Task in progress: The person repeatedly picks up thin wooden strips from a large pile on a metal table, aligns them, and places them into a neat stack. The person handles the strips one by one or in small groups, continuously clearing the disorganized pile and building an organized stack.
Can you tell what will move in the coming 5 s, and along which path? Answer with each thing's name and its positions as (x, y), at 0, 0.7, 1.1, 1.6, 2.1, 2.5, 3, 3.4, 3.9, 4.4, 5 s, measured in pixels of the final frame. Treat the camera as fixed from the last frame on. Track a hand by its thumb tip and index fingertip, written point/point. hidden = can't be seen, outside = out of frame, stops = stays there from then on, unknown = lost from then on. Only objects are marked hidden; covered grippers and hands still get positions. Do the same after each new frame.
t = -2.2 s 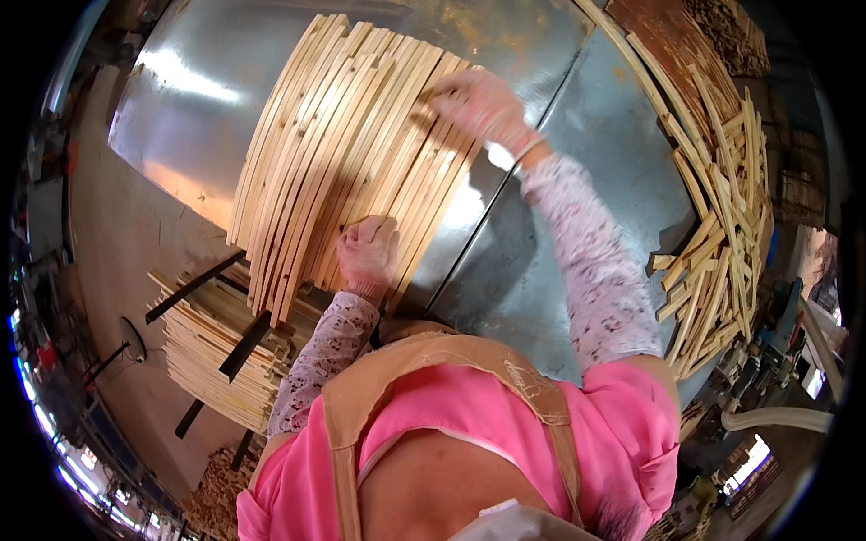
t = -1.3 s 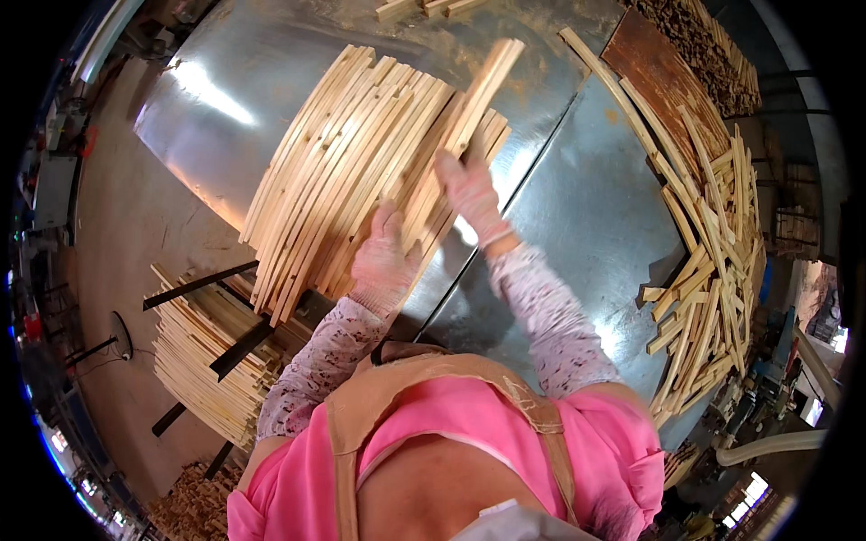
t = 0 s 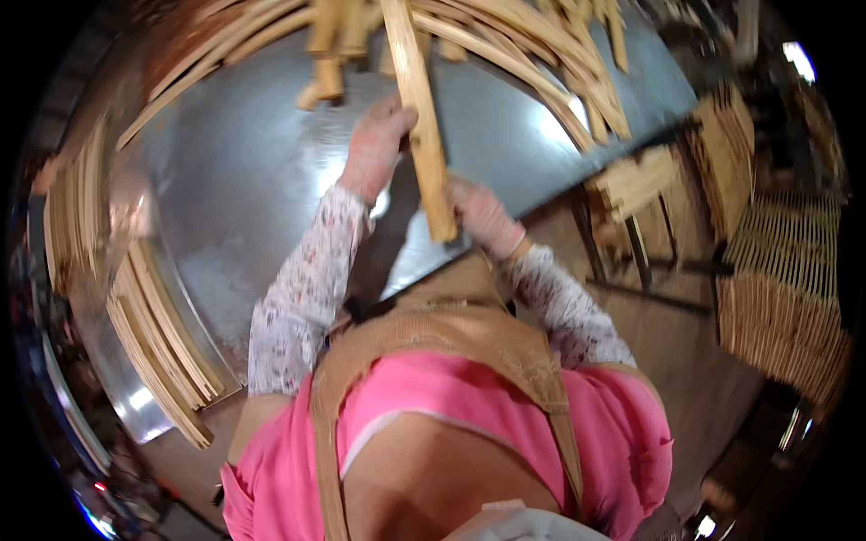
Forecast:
knotted wooden strip: (419, 115) (586, 107) outside outside outside outside outside outside outside outside hidden
bunch of wooden strips: hidden outside outside outside outside (415, 68) (418, 131) (418, 131) (418, 131) (418, 131) hidden
pale wooden strip: hidden hidden outside outside outside outside (261, 15) (204, 60) (166, 92) (179, 127) (207, 244)
long wooden strip: hidden hidden hidden hidden hidden (212, 60) (212, 60) (212, 60) (152, 84) (174, 136) (202, 259)
flat wooden strip: hidden hidden hidden (165, 96) (165, 96) (165, 96) (165, 96) (165, 96) (159, 105) (173, 139) (212, 234)
long wooden strip: hidden hidden hidden hidden hidden outside outside outside outside outside (239, 171)
left hand: (409, 112)/(415, 103) (613, 143)/(604, 141) (496, 170)/(478, 168) (357, 136)/(338, 136) outside/(282, 3) (356, 59)/(341, 66) (306, 12)/(267, 22) (235, 75)/(206, 77) (189, 81)/(163, 101) (191, 147)/(194, 146) (255, 286)/(238, 272)
right hand: (433, 188)/(421, 172) (608, 166)/(597, 150) (532, 26)/(523, 28) outside outside outside outside outside outside outside (250, 208)/(261, 164)

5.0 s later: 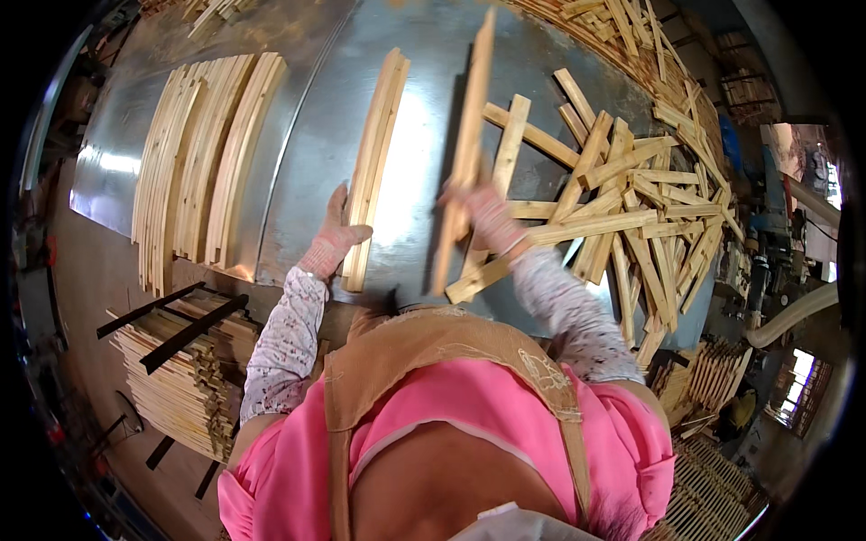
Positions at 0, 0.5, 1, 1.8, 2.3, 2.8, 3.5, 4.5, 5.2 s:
pale wooden strip: (379, 162) (248, 161) (241, 179) (241, 179) hidden hidden hidden hidden hidden
long wooden strip: (365, 169) (239, 159) hidden hidden hidden hidden hidden hidden hidden
flat wooden strip: (372, 149) (250, 147) hidden hidden hidden hidden hidden hidden hidden
long wooden strip: (464, 149) (268, 157) (257, 182) (257, 182) hidden hidden hidden hidden hidden
pale wooden strip: (591, 227) (591, 227) (591, 227) (324, 143) (261, 196) (261, 196) hidden hidden hidden
flat wooden strip: (528, 250) (528, 250) (528, 250) (495, 181) (288, 161) (175, 164) hidden hidden hidden
knotted wooden strip: (503, 162) (503, 162) (503, 162) (503, 162) (503, 162) (450, 180) (615, 198) hidden hidden
tan wooden strip: hidden hidden (541, 211) (541, 211) (541, 211) (541, 211) (541, 211) (488, 189) (328, 152)
thin wooden strip: hidden hidden hidden hidden hidden hidden hidden (564, 144) (370, 171)
left hand: (368, 227)/(351, 194) (274, 268)/(241, 243) (375, 240)/(367, 206) (321, 226)/(304, 209) (288, 182)/(280, 177) (174, 222)/(161, 196) (356, 141)/(352, 112) (432, 234)/(428, 204) (329, 237)/(314, 218)
right hand: (447, 185)/(469, 156) (261, 253)/(279, 234) (535, 247)/(552, 242) (480, 243)/(477, 227) (315, 249)/(324, 225) (422, 242)/(440, 234) (558, 228)/(588, 229) (527, 225)/(564, 199) (388, 214)/(397, 200)

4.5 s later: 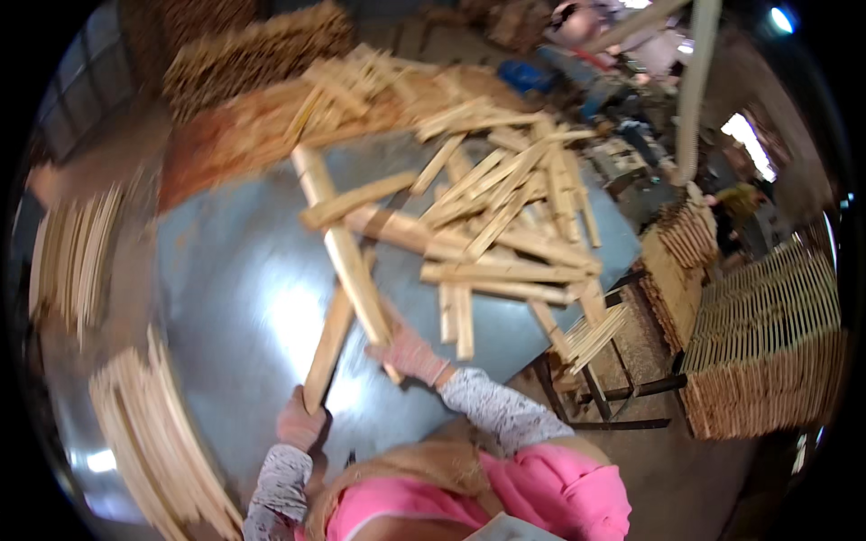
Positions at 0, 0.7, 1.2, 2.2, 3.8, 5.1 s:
tan wooden strip: (332, 335) (215, 389) (194, 418) (194, 418) (194, 418) hidden
thin wooden strip: (345, 257) (247, 386) (183, 447) (280, 181) hidden hidden
golden wooden strip: hidden (255, 371) (255, 381) (255, 381) (359, 230) (202, 417)
flat wooden strip: hidden (303, 282) (303, 282) (303, 282) (366, 203) (288, 403)
left hand: (320, 401)/(303, 380) (261, 450)/(244, 441) (193, 468)/(182, 462) (239, 475)/(204, 461) (338, 289)/(318, 272) (245, 488)/(214, 476)
right hand: (368, 345)/(386, 295) (278, 410)/(281, 393) (215, 400)/(194, 380) (278, 184)/(292, 165) (390, 244)/(389, 212) (327, 418)/(333, 409)

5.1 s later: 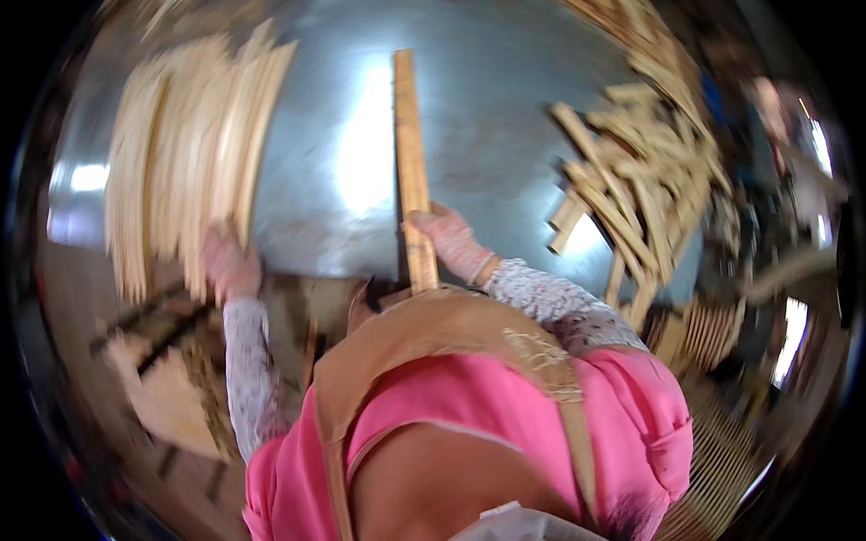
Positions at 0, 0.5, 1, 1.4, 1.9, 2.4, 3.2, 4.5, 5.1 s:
flat wooden strip: (413, 169) (672, 334) (625, 336) (623, 335) hidden hidden hidden hidden hidden
pair of wooden strips: hidden (604, 222) (604, 222) (611, 235) (518, 162) (473, 163) (382, 159) (263, 163) (263, 163)
curved wooden strip: hidden hidden hidden hidden (636, 192) (560, 166) (434, 146) hidden hidden
knotted wooden strip: hidden hidden hidden hidden hidden (584, 134) (483, 127) (473, 134) (419, 111)
thin wooden strip: hidden hidden hidden hidden hidden hidden (582, 156) (582, 156) (506, 143)
left hand: (251, 240)/(225, 212) (522, 197)/(542, 167) (556, 193)/(582, 169) (571, 216)/(587, 197) (525, 175)/(520, 175) (476, 175)/(502, 163) (383, 180)/(411, 172) (479, 219)/(461, 181) (417, 159)/(413, 148)
right hand: (418, 211)/(420, 206) (631, 330)/(628, 332) (588, 341)/(581, 342) (578, 339)/(575, 328) (643, 229)/(656, 205) (565, 178)/(554, 168) (420, 125)/(422, 130) (604, 108)/(611, 99) (492, 113)/(492, 112)

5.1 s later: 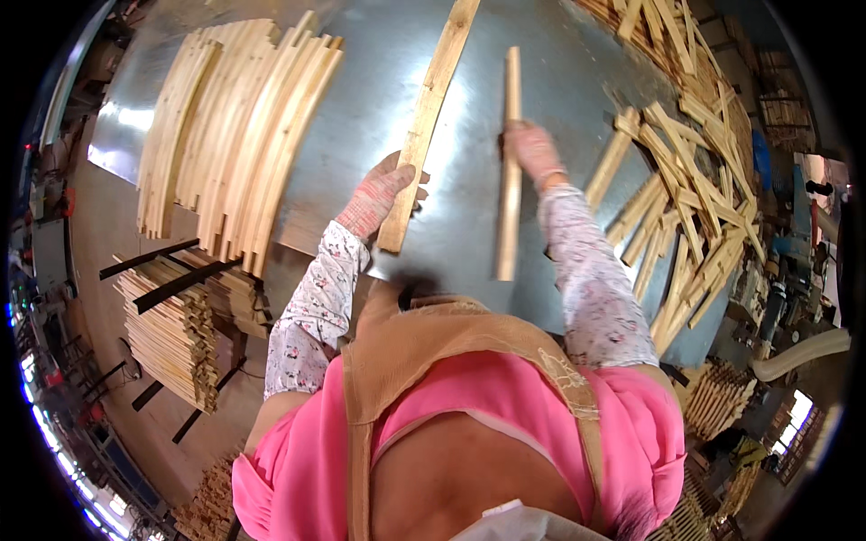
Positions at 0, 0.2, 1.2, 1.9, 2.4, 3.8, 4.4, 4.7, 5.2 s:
knotted wooden strip: (428, 122) (367, 102) hidden hidden hidden hidden hidden hidden hidden
thin wooden strip: (510, 162) (325, 121) hidden hidden hidden hidden hidden hidden hidden
curved wooden strip: (609, 165) (609, 165) (611, 168) (585, 164) outside (585, 14) (616, 39) (615, 49) (592, 67)
rough wooden strip: hidden hidden (678, 163) (665, 134) (700, 81) (674, 62) (693, 99) (712, 129) (731, 177)
left hand: (414, 168)/(417, 158) (346, 159)/(353, 143) (561, 258)/(562, 211) (489, 234)/(488, 198) (439, 20)/outside (571, 48)/(557, 27) (607, 66)/(596, 44) (598, 82)/(585, 54) (548, 110)/(541, 79)
right hand: (507, 132)/(509, 131) (350, 141)/(360, 142) (675, 171)/(688, 173) (677, 211)/(685, 205) (697, 100)/(691, 107) (648, 34)/(645, 41) (677, 110)/(679, 115) (710, 162)/(712, 161) (733, 237)/(739, 230)

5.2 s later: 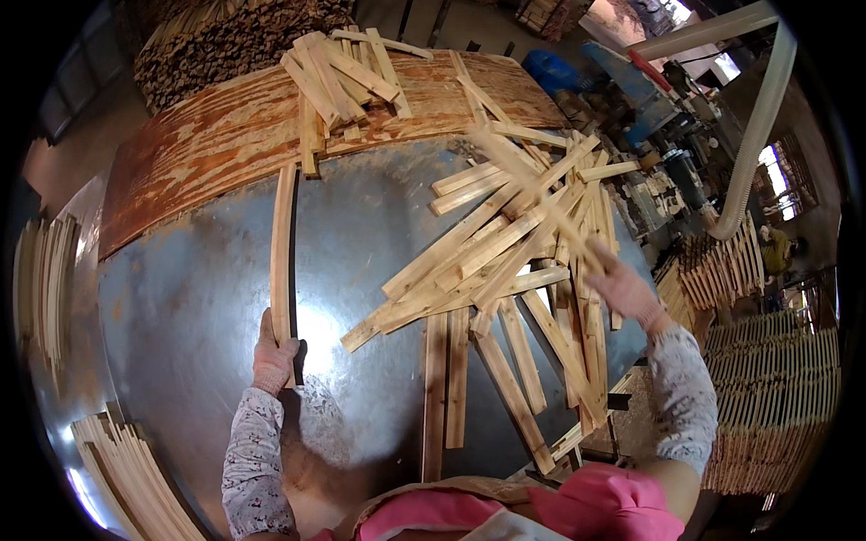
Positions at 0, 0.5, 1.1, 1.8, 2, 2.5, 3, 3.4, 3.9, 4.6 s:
curved wooden strip: (281, 270) (279, 280) (256, 301) (251, 288) stops
rough wooden strip: (534, 196) (540, 144) (372, 259) hidden hidden hidden hidden hidden hidden hidden
curved pale wooden strip: hidden (474, 99) (474, 99) (455, 120) (416, 146) (311, 241) (283, 284) (280, 286) (276, 283) (255, 426)
thin wooden strip: hidden (467, 99) (467, 99) (444, 123) (399, 152) (410, 88) hidden hidden hidden hidden
short wooden strip: hidden hidden hidden (454, 241) (454, 241) (454, 241) (454, 264) (459, 148) (474, 89) (474, 89)
left hand: (294, 342)/(270, 309) (295, 355)/(268, 323) (299, 364)/(281, 347) (280, 373)/(247, 356) (369, 284)/(335, 259) (323, 321)/(305, 297) (296, 355)/(288, 334) (299, 356)/(294, 331) (302, 355)/(298, 329) (311, 424)/(309, 389)
right hand: (589, 273)/(594, 240) (585, 177)/(585, 162) (485, 291)/(470, 264) (461, 173)/(464, 179) (434, 253)/(435, 247) (447, 161)/(454, 149) (469, 246)/(456, 243) (454, 174)/(447, 174) (398, 211)/(401, 193) (344, 431)/(336, 409)

